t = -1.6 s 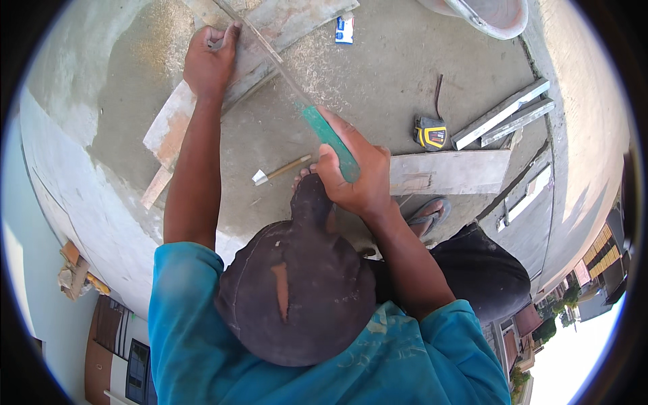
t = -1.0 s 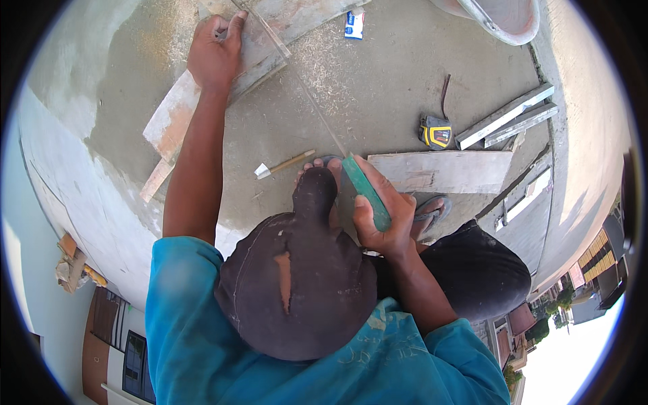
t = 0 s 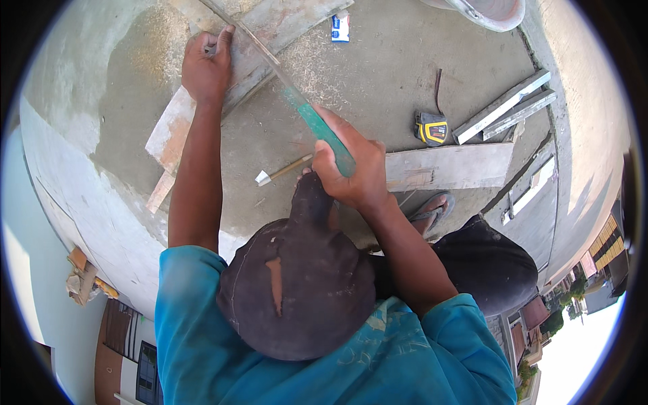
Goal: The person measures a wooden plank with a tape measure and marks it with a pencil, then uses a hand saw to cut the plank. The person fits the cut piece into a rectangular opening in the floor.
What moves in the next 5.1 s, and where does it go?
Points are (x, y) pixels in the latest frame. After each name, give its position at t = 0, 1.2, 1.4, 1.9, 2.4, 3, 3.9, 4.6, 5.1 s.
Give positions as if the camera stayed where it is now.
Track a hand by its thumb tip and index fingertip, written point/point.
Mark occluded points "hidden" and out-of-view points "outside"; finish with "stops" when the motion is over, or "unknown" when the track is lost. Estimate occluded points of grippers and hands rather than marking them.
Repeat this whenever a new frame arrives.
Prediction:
hand saw with green handle: (281, 78) (342, 156) (285, 76) (303, 103) (340, 153) (279, 69) (301, 98) (282, 73) (301, 98)
left hand: (233, 31)/(219, 47) (266, 81)/(226, 32) (265, 81)/(229, 32) (264, 80)/(228, 32) stops
right hand: (319, 150)/(320, 112) (371, 212)/(372, 172) (324, 151)/(326, 113) (341, 174)/(342, 133) (367, 210)/(366, 172) (319, 136)/(317, 102) (339, 175)/(338, 139) (319, 143)/(320, 106) (338, 166)/(333, 130)

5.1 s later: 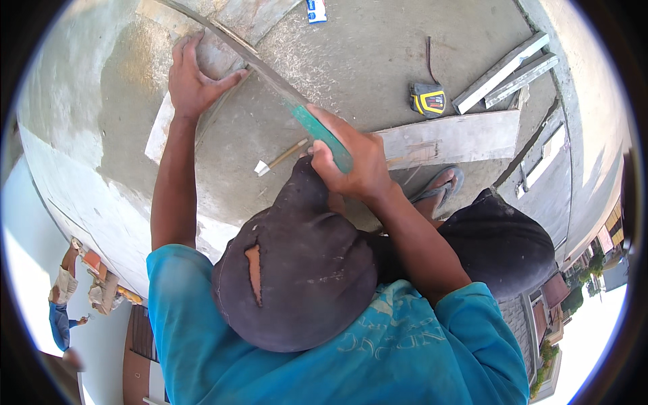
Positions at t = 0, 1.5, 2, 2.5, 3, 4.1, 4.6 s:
hand saw with green handle: (278, 83) (262, 62) (294, 96) (271, 58) (271, 64) (308, 15) (308, 15)
short stained wooden plank: (192, 96) (192, 95) (189, 95) (191, 84) (189, 85) (200, 115) (203, 138)
thin wooden offcut strip: hidden hidden hidden hidden (237, 26) (238, 63) (259, 83)
left hand: (243, 73)/(204, 33) (242, 66)/(200, 30) (241, 67)/(199, 31) (245, 58)/(205, 22) (242, 60)/(202, 23) (254, 114)/(195, 57) (245, 117)/(178, 91)
right hand: (325, 146)/(316, 111) (308, 117)/(301, 85) (332, 147)/(323, 112) (314, 123)/(307, 85) (324, 124)/(313, 91) (260, 92)/(262, 89) (274, 92)/(286, 59)

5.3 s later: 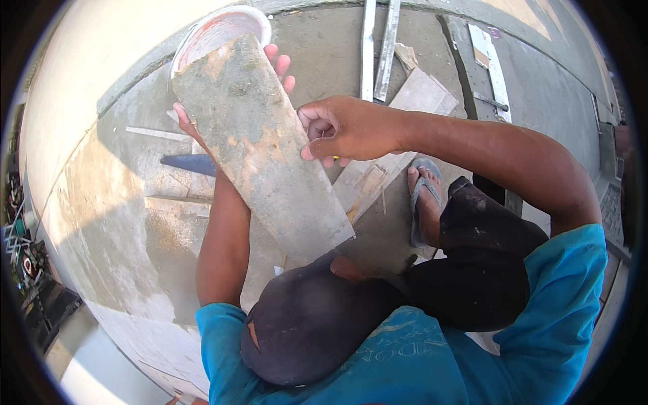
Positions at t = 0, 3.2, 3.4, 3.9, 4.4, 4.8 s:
short stained wooden plank: (263, 150) (438, 84) (435, 80) (431, 84) stops
left hand: (172, 109)/(237, 55) (239, 203)/(232, 202) (252, 224)/(240, 222) (270, 175)/(252, 172) (256, 262)/(249, 260) (283, 284)/(274, 286)
right hand: (300, 158)/(304, 142) (419, 82)/(441, 82) (415, 99)/(429, 76) (431, 119)/(442, 94) (442, 130)/(455, 106) (450, 123)/(456, 104)

